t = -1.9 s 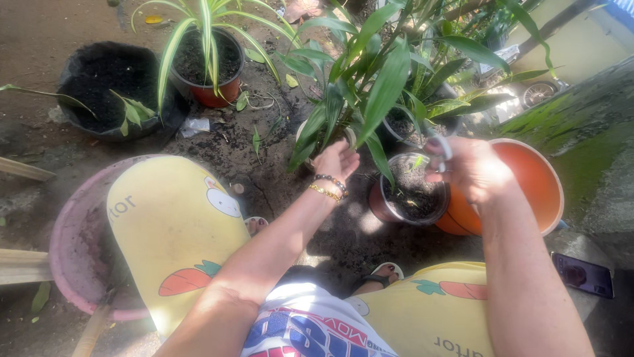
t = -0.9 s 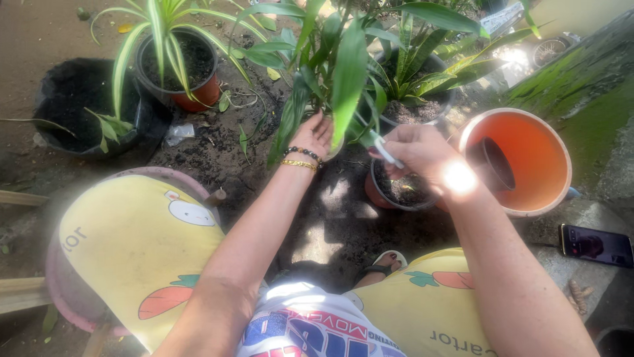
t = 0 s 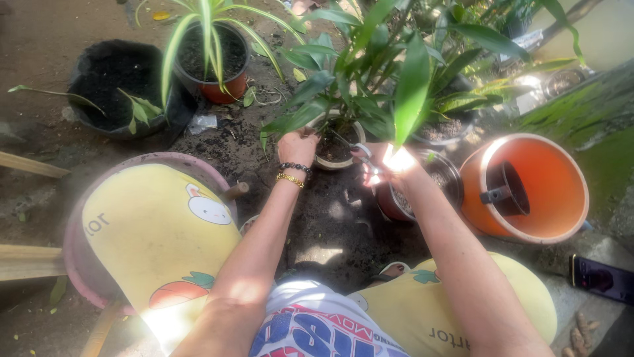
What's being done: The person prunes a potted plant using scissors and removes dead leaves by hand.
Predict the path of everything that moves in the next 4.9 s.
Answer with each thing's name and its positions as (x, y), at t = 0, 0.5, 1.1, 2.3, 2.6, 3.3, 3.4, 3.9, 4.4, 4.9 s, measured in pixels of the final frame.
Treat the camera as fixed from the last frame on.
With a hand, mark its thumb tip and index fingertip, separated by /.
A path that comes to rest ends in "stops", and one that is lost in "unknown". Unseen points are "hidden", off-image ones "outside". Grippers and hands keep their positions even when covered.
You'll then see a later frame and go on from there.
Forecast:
small scissors with white and mint handles: (356, 149) (353, 144) (349, 141) (569, 98) (585, 108) (578, 102) (574, 102) (558, 94) (566, 98) (541, 110)
tall leafy plant in a cream pot: (347, 107) (347, 107) (347, 107) (343, 108) (345, 106) (348, 107) (346, 107) (351, 109) (362, 113) (362, 118)
left hand: (316, 135)/(313, 130) (312, 138)/(314, 134) (307, 144)/(310, 142) (318, 163)/(319, 168) (316, 156)/(321, 162) (306, 141)/(300, 151) (306, 141)/(300, 150) (339, 162)/(342, 167) (329, 165)/(317, 161) (340, 162)/(329, 151)
right hand: (361, 147)/(360, 150) (353, 144)/(353, 150) (346, 148)/(349, 150) (572, 103)/(558, 106) (585, 115)/(575, 113) (568, 112)/(563, 114) (566, 110)/(563, 113) (549, 108)/(545, 109) (560, 105)/(554, 113) (533, 117)/(528, 121)

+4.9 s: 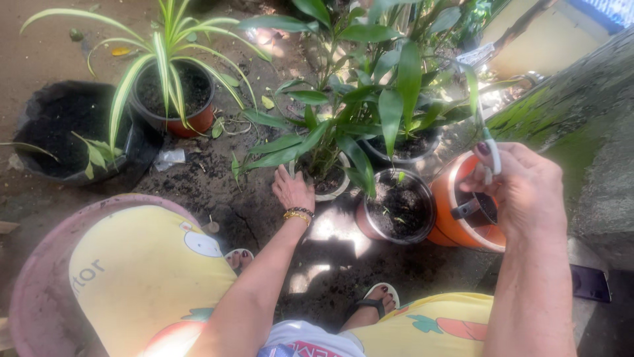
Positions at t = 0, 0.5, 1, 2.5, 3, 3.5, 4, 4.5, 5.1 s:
small scissors with white and mint handles: (487, 137) (488, 139) (493, 134) (482, 128) (477, 127) (478, 131) (478, 127) (473, 127) (474, 134)
left hand: (311, 186)/(299, 175) (307, 183)/(304, 177) (300, 182)/(300, 173) (298, 179)/(293, 174) (290, 171)/(282, 165) (292, 176)/(289, 178) (301, 187)/(288, 185) (290, 167)/(283, 165) (327, 172)/(323, 152)
right hand: (481, 144)/(478, 146) (484, 147)/(481, 149) (488, 144)/(484, 145) (488, 134)/(477, 139) (474, 136)/(474, 141) (477, 138)/(473, 139) (477, 135)/(470, 138) (471, 135)/(466, 140) (470, 135)/(458, 140)

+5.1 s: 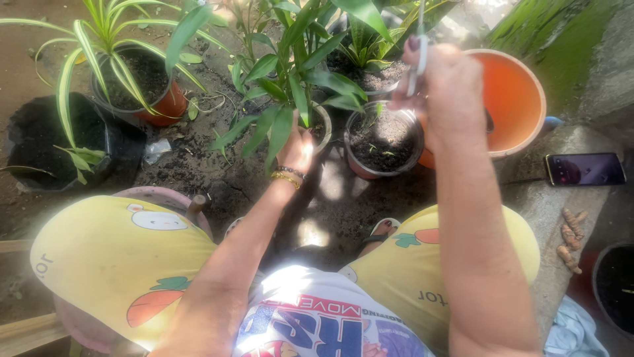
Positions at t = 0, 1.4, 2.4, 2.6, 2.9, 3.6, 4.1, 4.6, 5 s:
small scissors with white and mint handles: (420, 42) (304, 149) (305, 149) (300, 161) (291, 197) (302, 170) (381, 114) (426, 64) (442, 47)
left hand: (308, 132)/(299, 112) (318, 111)/(319, 104) (326, 108)/(327, 100) (329, 121)/(327, 120) (271, 186)/(270, 180) (253, 141)/(251, 143) (277, 162)/(275, 164) (285, 154)/(287, 157) (284, 149)/(285, 154)
right hand: (414, 44)/(407, 55) (299, 153)/(300, 161) (301, 147)/(302, 156) (297, 162)/(298, 167) (293, 200)/(301, 208) (312, 177)/(322, 168) (378, 132)/(377, 117) (458, 102)/(433, 87) (462, 62)/(455, 50)

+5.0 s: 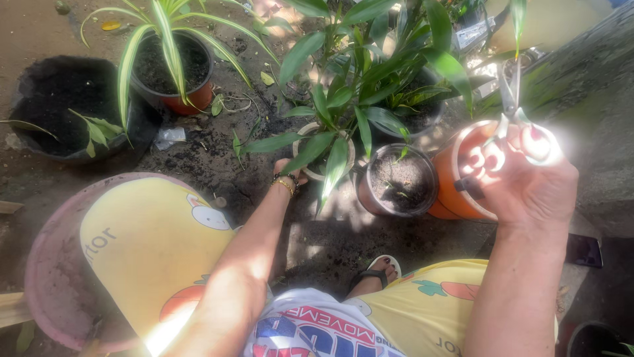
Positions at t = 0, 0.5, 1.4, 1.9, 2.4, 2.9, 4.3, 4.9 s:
small scissors with white and mint handles: (512, 113) (504, 120) (424, 133) (431, 125) (420, 125) (457, 168) (378, 130) (356, 121)
left hand: (303, 162)/(301, 166) (299, 152)/(292, 147) (286, 94)/(288, 95) (303, 8)/outside (470, 4)/outside (401, 23)/(404, 24) (372, 36)/(366, 33) (359, 35)/(359, 36)
right hand: (529, 129)/(521, 118) (522, 129)/(508, 127) (423, 144)/(416, 143) (430, 128)/(420, 133) (418, 125)/(415, 127) (449, 162)/(448, 173) (377, 130)/(370, 136) (358, 126)/(352, 132)

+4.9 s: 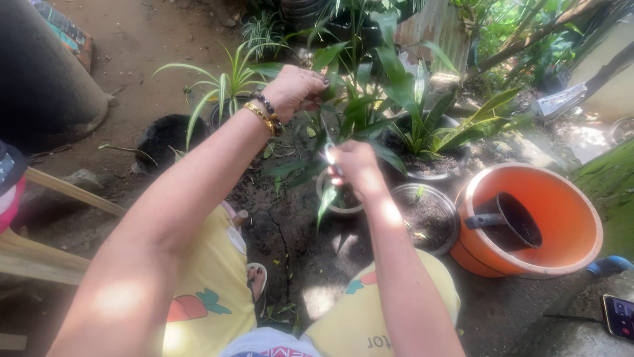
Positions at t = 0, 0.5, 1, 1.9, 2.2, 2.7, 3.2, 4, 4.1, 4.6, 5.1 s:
small scissors with white and mint handles: (330, 147) (367, 149) (407, 150) (383, 143) (382, 141) (400, 146) (410, 149) (402, 128) (404, 127) stops
left hand: (327, 82)/(329, 83) (318, 79)/(322, 74) (271, 61)/(273, 61) (272, 98)/(270, 102) (265, 107)/(268, 107) (275, 114)/(272, 106) (288, 117)/(278, 116) (324, 186)/(319, 193) (325, 184)/(319, 190) (329, 193)/(327, 199) (331, 203)/(332, 208)
right hand: (329, 150)/(328, 157) (363, 153)/(361, 156) (404, 146)/(407, 150) (390, 126)/(388, 135) (388, 125)/(385, 133) (413, 130)/(400, 145) (416, 135)/(411, 143) (402, 123)/(396, 131) (403, 124)/(401, 128) (402, 118)/(401, 124) (409, 119)/(405, 128)

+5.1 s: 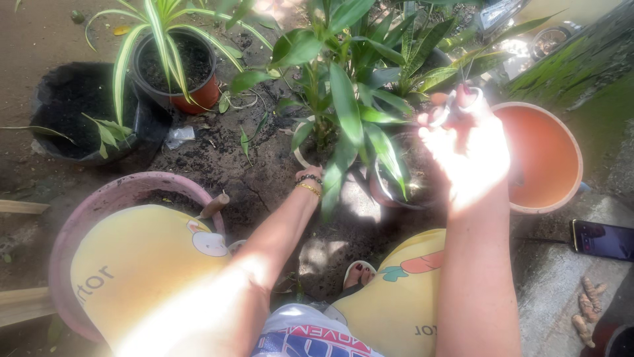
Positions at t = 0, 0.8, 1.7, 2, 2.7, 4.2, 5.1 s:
small scissors with white and mint handles: (460, 94) (472, 91) (387, 117) (393, 111) (385, 166) (378, 159) (360, 179)
tall leafy plant in a cream pot: (329, 111) (339, 112) (347, 113) (347, 113) (347, 113) (340, 116) (341, 116)
left hand: (318, 169)/(319, 173) (307, 153)/(300, 162) (302, 67)/(304, 60) (289, 59)/(284, 50) (299, 155)/(298, 155) (327, 170)/(331, 172) (320, 143)/(319, 141)
right hand: (467, 89)/(456, 101) (472, 92)/(466, 93) (387, 123)/(383, 121) (396, 116)/(390, 114) (392, 178)/(401, 171) (392, 180)/(403, 170) (363, 181)/(370, 182)

